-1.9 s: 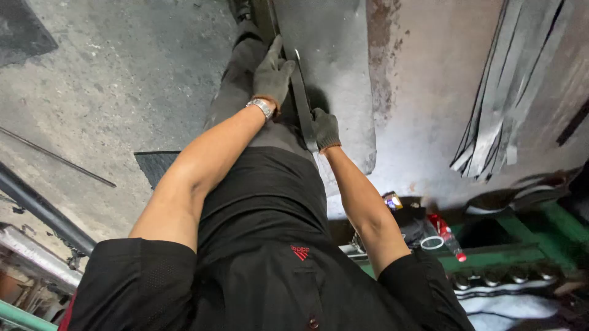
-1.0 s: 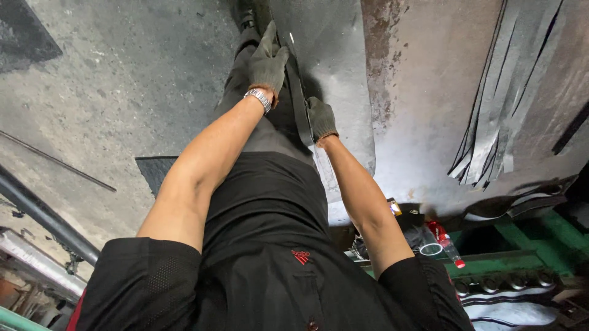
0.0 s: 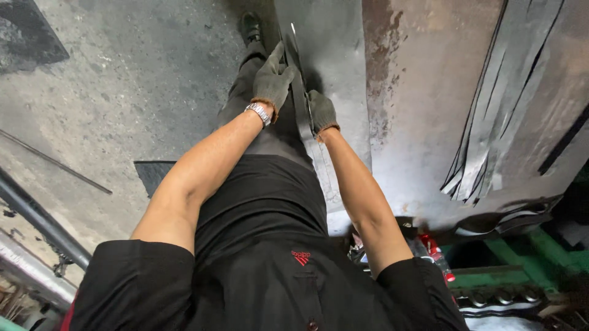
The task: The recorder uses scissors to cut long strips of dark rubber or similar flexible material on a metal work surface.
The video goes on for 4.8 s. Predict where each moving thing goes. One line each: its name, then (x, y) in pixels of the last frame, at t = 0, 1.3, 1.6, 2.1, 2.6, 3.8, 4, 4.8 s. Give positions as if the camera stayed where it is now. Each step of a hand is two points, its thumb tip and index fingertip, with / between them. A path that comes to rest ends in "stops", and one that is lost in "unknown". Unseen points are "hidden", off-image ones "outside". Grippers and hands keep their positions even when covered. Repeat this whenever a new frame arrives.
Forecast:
black-handled scissors: (303, 78) (302, 75) (303, 77) (304, 81) (302, 66) (305, 53) (302, 55) (299, 61)
left hand: (292, 70)/(279, 43) (290, 52)/(275, 26) (285, 38)/(273, 11) (288, 47)/(279, 21) (290, 40)/(279, 17) (293, 39)/(286, 18) (290, 26)/(285, 5) (282, 15)/outside
right hand: (306, 94)/(308, 99) (309, 90)/(308, 94) (306, 93)/(308, 96) (308, 100)/(312, 105) (309, 83)/(309, 86) (306, 71)/(309, 73) (305, 72)/(307, 77) (301, 81)/(304, 86)

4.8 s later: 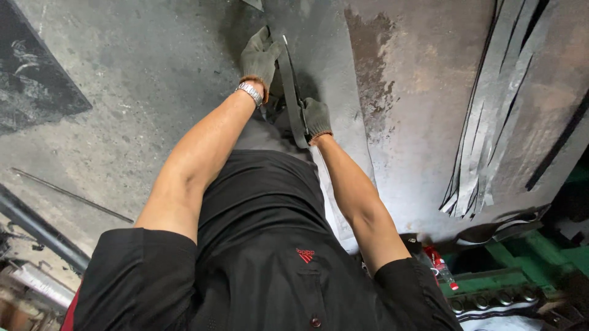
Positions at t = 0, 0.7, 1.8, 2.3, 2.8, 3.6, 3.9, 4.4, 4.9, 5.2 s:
black-handled scissors: (295, 85) (294, 68) (292, 52) (298, 53) (301, 111) (301, 111) (301, 111) (301, 111) (333, 144) (334, 217)
long dark rubber strip: (298, 131) (300, 121) (297, 117) (295, 114) (307, 94) (344, 107) (411, 122) (449, 123) hidden hidden
left hand: (278, 43)/(270, 27) (280, 41)/(265, 20) (279, 31)/(270, 17) (276, 28)/(268, 8) (337, 46)/(336, 17) outside outside (300, 69)/(312, 49) (289, 121)/(289, 109) (302, 195)/(298, 186)
right hand: (300, 103)/(303, 107) (297, 84)/(302, 88) (294, 65)/(299, 72) (294, 65)/(308, 73) (297, 121)/(301, 88) (392, 231)/(392, 227) (428, 253)/(435, 248) (335, 198)/(344, 194) (307, 192)/(312, 190) (312, 207)/(325, 196)

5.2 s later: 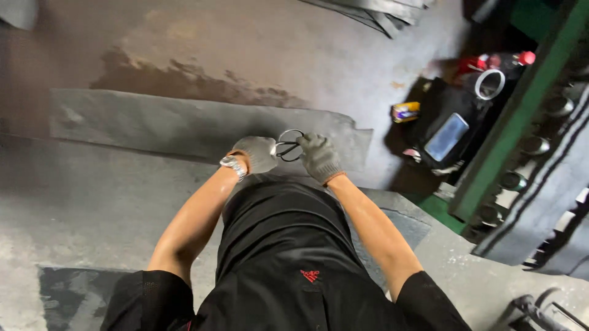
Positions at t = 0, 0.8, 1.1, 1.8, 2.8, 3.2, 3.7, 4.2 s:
black-handled scissors: (283, 146) (348, 170) (364, 157) (338, 157) (331, 162) (324, 154) (293, 157) (291, 156)
wide dark rubber sheet: (221, 126) (173, 132) (190, 115) (178, 126) (162, 122) (184, 121) (214, 132) (211, 134)
left hand: (271, 157)/(267, 155) (255, 133)/(256, 137) (241, 128)/(243, 135) (210, 125)/(216, 130) (239, 129)/(241, 131) (265, 141)/(266, 142) (271, 144)/(273, 146) (268, 146)/(272, 149)
right hand: (301, 155)/(299, 138) (348, 185)/(365, 184) (366, 172)/(385, 173) (348, 165)/(366, 158) (342, 167)/(356, 152) (341, 164)/(350, 163) (305, 164)/(324, 164) (302, 163)/(324, 162)

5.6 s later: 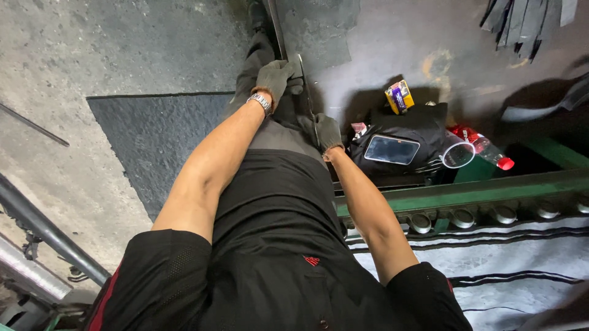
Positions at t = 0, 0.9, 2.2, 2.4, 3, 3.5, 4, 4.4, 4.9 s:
black-handled scissors: (309, 101) (307, 86) (305, 85) (303, 78) (301, 74) (302, 76) (305, 60) (306, 70) (307, 77)
wide dark rubber sheet: (317, 24) (321, 25) (320, 26) (318, 24) (322, 26) (321, 25) (327, 23) (328, 22) (329, 19)
left hand: (293, 61)/(295, 64) (300, 72)/(300, 79) (292, 55)/(291, 56) (292, 58)/(292, 59) (285, 34)/(284, 34) (287, 36)/(288, 39) (298, 44)/(298, 54) (295, 46)/(290, 50) (294, 41)/(291, 44)
right hand: (300, 118)/(316, 124) (302, 99)/(304, 113) (298, 108)/(297, 104) (299, 97)/(300, 104) (304, 92)/(301, 102) (304, 93)/(304, 101) (312, 76)/(304, 90) (311, 88)/(305, 96) (307, 95)/(314, 99)

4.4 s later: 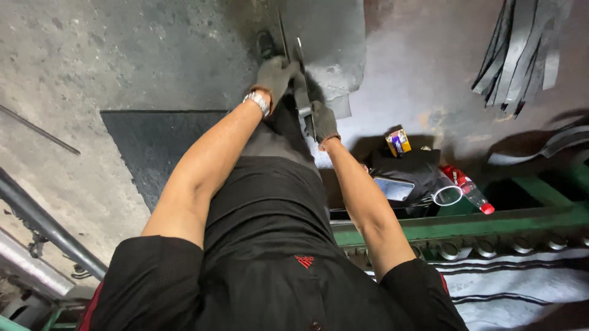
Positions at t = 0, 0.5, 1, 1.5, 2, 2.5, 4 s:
black-handled scissors: (306, 87) (307, 94) (311, 80) (309, 83) (308, 82) (312, 83) (306, 63)
wide dark rubber sheet: (329, 44) (334, 43) (339, 43) (343, 40) stops
left hand: (297, 65)/(292, 68) (296, 59)/(294, 63) (306, 72)/(297, 80) (294, 46)/(293, 48) (295, 46)/(294, 49) (300, 51)/(294, 58) (296, 34)/(295, 40)
right hand: (311, 105)/(305, 111) (306, 111)/(314, 115) (317, 97)/(310, 104) (305, 100)/(312, 104) (308, 101)/(312, 102) (315, 103)/(316, 105) (301, 81)/(310, 88)

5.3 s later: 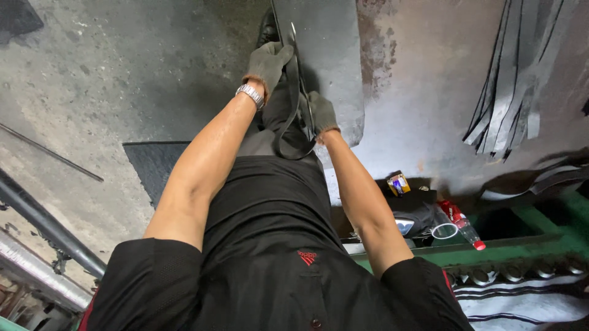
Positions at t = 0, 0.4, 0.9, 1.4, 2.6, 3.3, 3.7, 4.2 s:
black-handled scissors: (303, 81) (304, 64) (304, 73) (303, 77) (306, 79) (306, 67) (304, 83) (303, 83)
curling dark rubber strip: (291, 118) (295, 118) (296, 123) (291, 123) (299, 106) (296, 89) (295, 99) (294, 92)
left hand: (290, 48)/(293, 50) (295, 54)/(293, 62) (288, 42)/(287, 51) (289, 41)/(289, 46) (293, 39)/(289, 38) (298, 55)/(287, 65) (290, 45)/(288, 48) (292, 47)/(289, 54)
right hand: (299, 95)/(309, 101) (302, 81)/(307, 89) (301, 91)/(308, 97) (299, 92)/(309, 99) (307, 95)/(311, 99) (302, 81)/(310, 87) (300, 99)/(310, 106) (300, 100)/(310, 108)

